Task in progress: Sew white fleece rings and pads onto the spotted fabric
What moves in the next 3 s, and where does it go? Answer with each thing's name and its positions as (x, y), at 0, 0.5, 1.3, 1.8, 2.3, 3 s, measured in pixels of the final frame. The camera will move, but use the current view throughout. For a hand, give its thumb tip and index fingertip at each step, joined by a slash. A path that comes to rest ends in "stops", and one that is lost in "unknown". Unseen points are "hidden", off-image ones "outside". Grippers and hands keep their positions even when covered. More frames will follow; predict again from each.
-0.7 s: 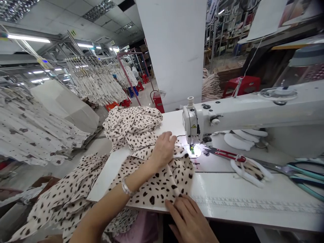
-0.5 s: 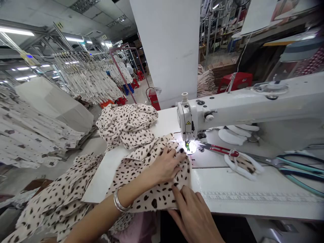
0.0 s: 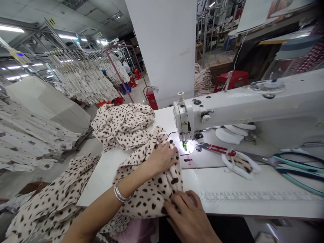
cream fabric piece with dark spots: (151, 181) (162, 182) (166, 180) (166, 182) (165, 176) (166, 177)
white fleece ring with spotted center: (241, 163) (241, 163) (203, 164) (180, 165) (175, 165) (177, 167)
left hand: (178, 160)/(179, 152) (180, 151)/(183, 146) (170, 159)/(175, 159) (183, 161)/(186, 158) (172, 159)/(173, 160) (178, 160)/(178, 162)
right hand: (171, 210)/(164, 203) (193, 211)/(184, 206) unknown

